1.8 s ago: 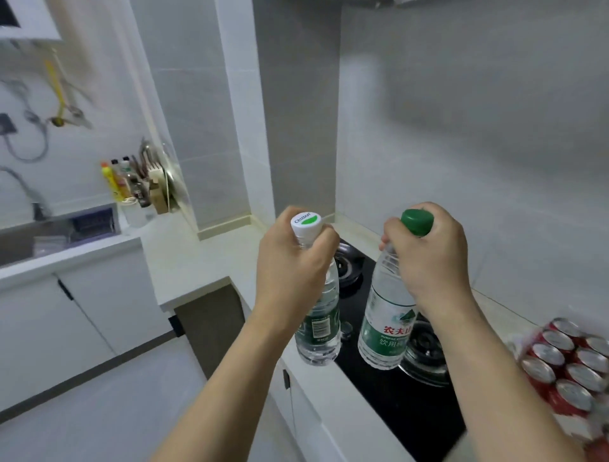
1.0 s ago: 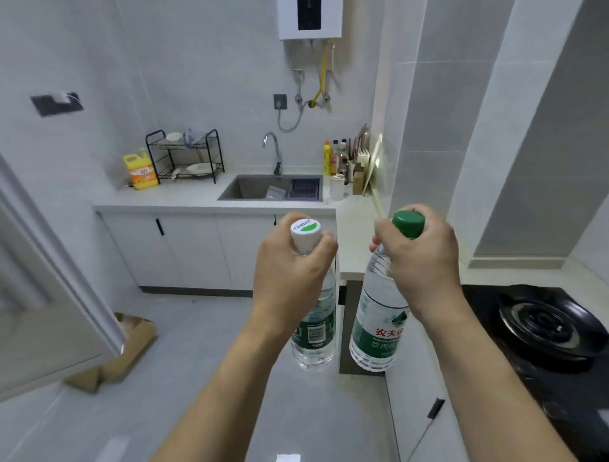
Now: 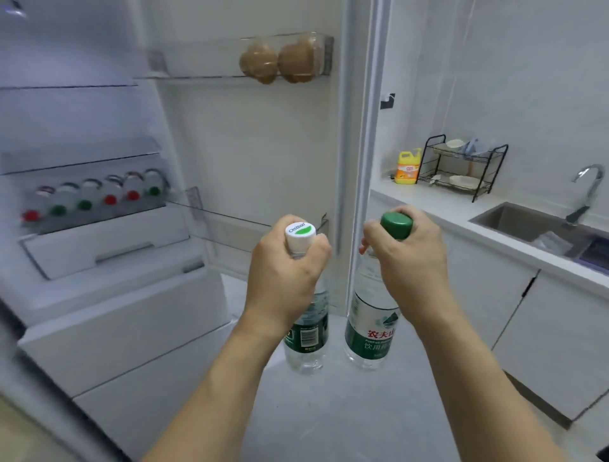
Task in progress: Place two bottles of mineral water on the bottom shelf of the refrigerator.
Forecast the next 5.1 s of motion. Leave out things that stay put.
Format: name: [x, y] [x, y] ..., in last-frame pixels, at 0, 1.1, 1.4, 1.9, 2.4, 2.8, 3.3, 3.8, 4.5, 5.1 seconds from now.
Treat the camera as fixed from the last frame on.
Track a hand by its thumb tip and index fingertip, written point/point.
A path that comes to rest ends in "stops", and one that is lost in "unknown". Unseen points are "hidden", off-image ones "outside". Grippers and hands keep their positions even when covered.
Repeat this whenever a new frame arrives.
white-capped water bottle with green label: [306, 314] [68, 284] [74, 259] [41, 219] [21, 185] [28, 188] [39, 187] [37, 183] stops
green-capped water bottle with green and white label: [375, 305] [115, 254] [116, 228] [88, 199] [84, 186] [79, 183] [78, 183] [76, 183] [76, 183] [81, 187]
left hand: [324, 234]/[312, 245] [43, 213]/[32, 222] [57, 199]/[45, 202] [10, 176]/outside [13, 169]/outside [36, 182]/[22, 181] [40, 188]/[21, 181] [46, 195]/[28, 190] [81, 200]/[72, 187] [73, 199]/[64, 178]
right hand: [367, 221]/[374, 231] [86, 195]/[92, 200] [89, 177]/[97, 183] [77, 160]/[82, 163] [75, 151]/[78, 155] [73, 150]/[74, 152] [73, 150]/[74, 152] [70, 150]/[71, 152] [58, 157]/[62, 158] [71, 183]/[80, 176]

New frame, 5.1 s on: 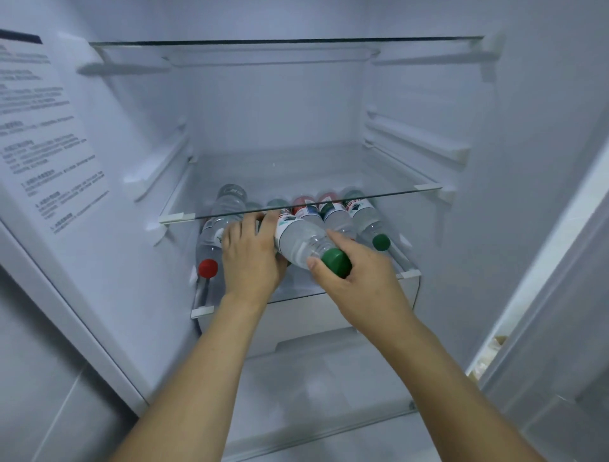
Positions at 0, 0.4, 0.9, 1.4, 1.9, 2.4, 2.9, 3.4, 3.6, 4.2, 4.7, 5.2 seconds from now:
green-capped water bottle with green and white label: [301, 240] [284, 241] [266, 225] [261, 202] [261, 205] [261, 205] [261, 205] [261, 205] [261, 205] [261, 205] [261, 205] hidden
left hand: [279, 253]/[273, 216] [250, 242]/[260, 213] [239, 235]/[258, 210] [235, 244]/[253, 212] [248, 235]/[255, 212] [274, 256]/[257, 226] [270, 294]/[242, 256] [206, 327]/[170, 279] [174, 355]/[129, 303] outside unknown
right hand: [312, 255]/[320, 235] [284, 271]/[296, 228] [262, 262]/[272, 224] [261, 234]/[270, 211] [272, 240]/[279, 224] [303, 259]/[314, 227] [325, 297]/[333, 244] [274, 319]/[280, 257] [257, 336]/[256, 268] outside/[133, 400] unknown

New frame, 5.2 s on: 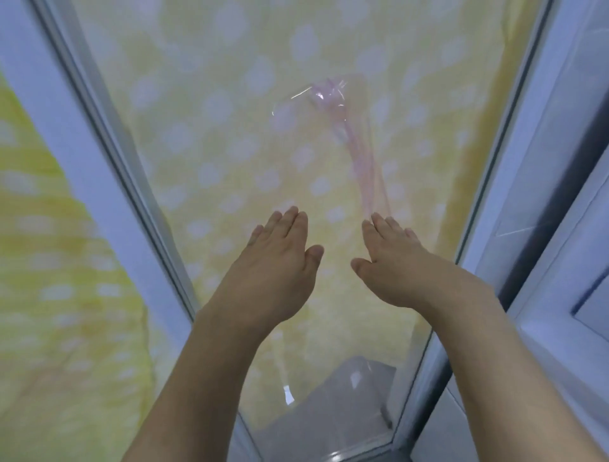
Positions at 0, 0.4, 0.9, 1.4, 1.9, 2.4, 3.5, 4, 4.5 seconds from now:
left hand: [316, 240]/[302, 203] [229, 256]/[206, 219] [5, 322]/outside outside unknown
right hand: [352, 252]/[365, 214] [276, 263]/[285, 219] [92, 320]/[107, 259] outside unknown

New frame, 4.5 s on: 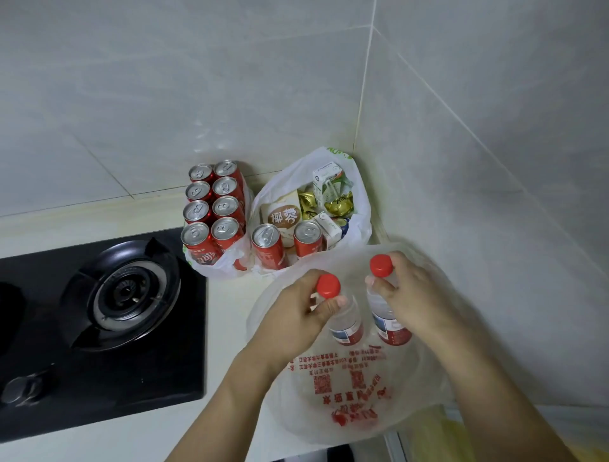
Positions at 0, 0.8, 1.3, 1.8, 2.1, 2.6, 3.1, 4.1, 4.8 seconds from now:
red-capped water bottle with red label: [342, 316] outside outside hidden hidden hidden hidden hidden hidden
red-capped water bottle with red label: [388, 307] [140, 206] outside outside hidden hidden hidden hidden hidden
left hand: [345, 294]/[340, 286] outside unknown
right hand: [367, 271]/[378, 258] [118, 20]/[136, 21] outside unknown

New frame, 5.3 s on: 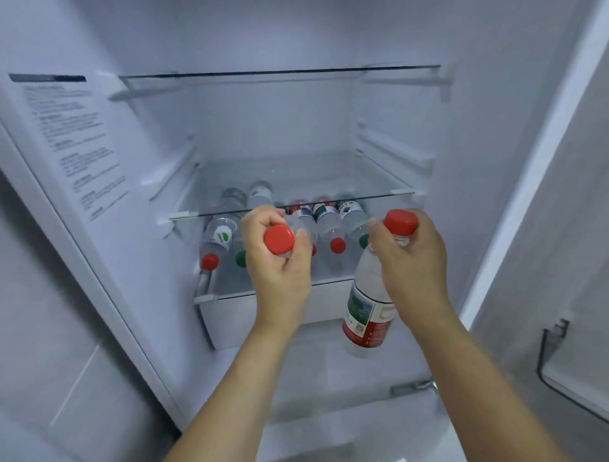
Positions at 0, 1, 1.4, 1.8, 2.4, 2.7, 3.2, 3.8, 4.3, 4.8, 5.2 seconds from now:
red-capped water bottle with red label: [293, 231] [286, 199] stops
red-capped water bottle with red label: [376, 293] [366, 265] [366, 241] [349, 224] [332, 224] [319, 211] [310, 197] [314, 201] stops
left hand: [300, 232]/[286, 224] [291, 229]/[292, 197] [353, 291]/[355, 235] [342, 246]/[341, 207] [309, 233]/[329, 199] [298, 234]/[310, 200] [293, 232]/[289, 204] [292, 239]/[279, 216] [273, 265]/[248, 231] [178, 324]/[138, 278] [57, 414]/outside
right hand: [375, 218]/[385, 227] [371, 203]/[380, 213] [390, 189]/[398, 194] [360, 211]/[374, 201] [339, 248]/[347, 235] [320, 240]/[333, 218] [312, 226]/[321, 217] [317, 251]/[334, 221] [312, 285]/[317, 244] [234, 331]/[238, 275] [142, 392]/[138, 320]

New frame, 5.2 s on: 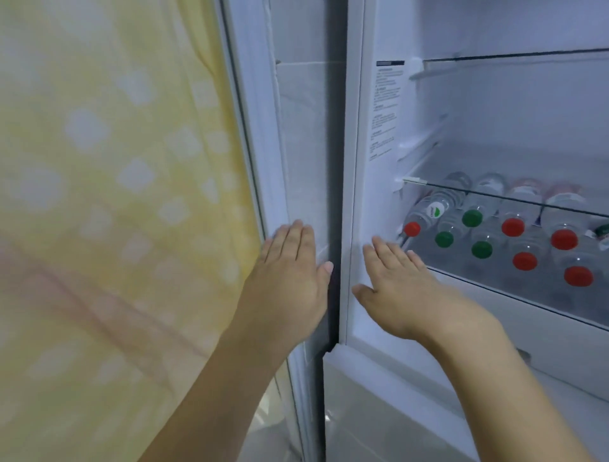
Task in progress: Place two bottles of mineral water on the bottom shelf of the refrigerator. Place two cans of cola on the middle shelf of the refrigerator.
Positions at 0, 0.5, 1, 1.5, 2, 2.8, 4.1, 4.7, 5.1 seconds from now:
left hand: [327, 255]/[307, 218] [238, 295]/[209, 246] [59, 416]/[14, 339] unknown
right hand: [355, 277]/[366, 236] [273, 299]/[277, 249] [154, 389]/[163, 308] outside unknown

